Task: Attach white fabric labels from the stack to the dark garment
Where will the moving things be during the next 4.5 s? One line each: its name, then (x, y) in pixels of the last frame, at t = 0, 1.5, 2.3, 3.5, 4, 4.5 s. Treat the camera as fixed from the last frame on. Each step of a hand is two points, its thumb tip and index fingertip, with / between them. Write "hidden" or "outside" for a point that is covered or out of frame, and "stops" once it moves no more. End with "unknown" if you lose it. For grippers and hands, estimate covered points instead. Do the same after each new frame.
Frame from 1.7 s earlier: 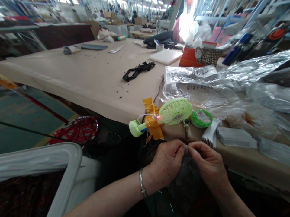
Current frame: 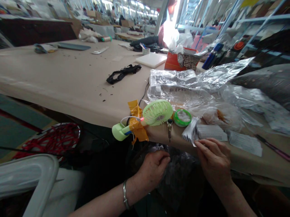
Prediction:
white fabric label bunch: (193, 137) (188, 171) (184, 168) (175, 178) (175, 182) (176, 187)
left hand: (168, 159)/(172, 162) (194, 160)/(198, 166) (193, 163)/(191, 167) (184, 167)/(182, 174) unknown
right hand: (197, 147)/(195, 142) (211, 148)/(207, 146) (192, 188)/(183, 186) (234, 159)/(232, 147) (239, 170)/(232, 163) (181, 211)/(173, 206)

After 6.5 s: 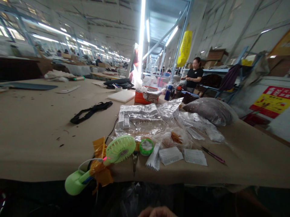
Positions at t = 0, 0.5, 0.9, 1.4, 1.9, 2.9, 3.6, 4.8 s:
white fabric label bunch: hidden hidden hidden outside outside (135, 193) (135, 186) hidden

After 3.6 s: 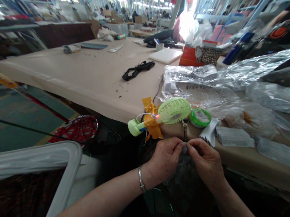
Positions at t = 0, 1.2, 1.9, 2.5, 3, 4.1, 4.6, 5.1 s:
white fabric label bunch: hidden hidden (203, 167) (200, 166) (204, 163) (199, 171) (197, 171) (194, 170)
left hand: (182, 145)/(185, 151) (177, 156)/(180, 158) (209, 155)/(211, 160) (208, 160)/(205, 165) (201, 159)/(204, 161) (207, 165)/(204, 173) unknown
right hand: (187, 145)/(187, 148) (213, 148)/(212, 141) (223, 166)/(222, 153) (237, 161)/(229, 158) (211, 190)/(202, 184) (276, 175)/(269, 170) unknown

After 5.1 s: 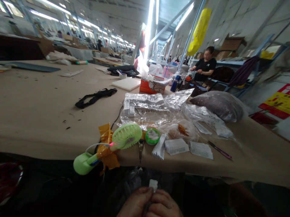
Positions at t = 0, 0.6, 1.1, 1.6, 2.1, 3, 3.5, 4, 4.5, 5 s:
white fabric label bunch: (152, 189) (153, 216) outside outside outside outside outside outside (141, 187) (142, 170)
left hand: (161, 188)/(157, 194) (160, 194)/(164, 212) (156, 216)/outside outside outside outside outside (148, 215)/outside (139, 189)/(143, 193) (138, 168)/(142, 175)
right hand: outside (157, 209)/(151, 190) outside/(151, 204) outside/(148, 215) outside outside outside/(147, 212) (148, 209)/(150, 216) (145, 183)/(147, 188) (144, 167)/(146, 173)

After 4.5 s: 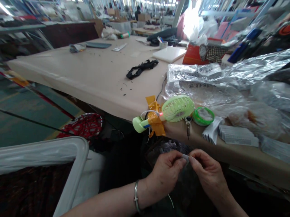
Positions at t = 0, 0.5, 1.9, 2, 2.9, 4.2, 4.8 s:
white fabric label bunch: (185, 160) (188, 146) hidden hidden hidden hidden hidden
white fabric label bunch: hidden hidden hidden hidden (218, 142) (209, 166) (204, 169)
left hand: (185, 162)/(187, 166) (184, 143)/(187, 150) (175, 148)/(181, 146) (175, 149)/(180, 150) (204, 158)/(205, 164) (216, 159)/(218, 163) (208, 159)/(212, 164)
right hand: (189, 158)/(190, 163) (190, 145)/(191, 150) (217, 133)/(212, 126) (208, 124)/(208, 115) (224, 155)/(221, 152) (215, 180)/(207, 178) (255, 168)/(275, 155)

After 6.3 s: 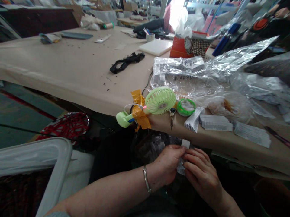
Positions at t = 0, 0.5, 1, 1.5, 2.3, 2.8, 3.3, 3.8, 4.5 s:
white fabric label bunch: (183, 156) (185, 166) (181, 172) (181, 174) (176, 169) (173, 167) (170, 158) (171, 137) (171, 135)
left hand: (190, 146)/(189, 151) (194, 154)/(196, 164) (195, 167)/(192, 174) (196, 169)/(193, 177) (191, 163)/(186, 170) (186, 159)/(182, 168) (180, 152)/(179, 161) (170, 136)/(173, 141) (168, 131)/(170, 139)
right hand: (188, 166)/(183, 168) (190, 150)/(190, 153) (187, 163)/(181, 149) (187, 166)/(180, 151) (186, 161)/(183, 147) (183, 159)/(181, 145) (175, 147)/(177, 151) (173, 136)/(174, 139) (173, 133)/(172, 135)

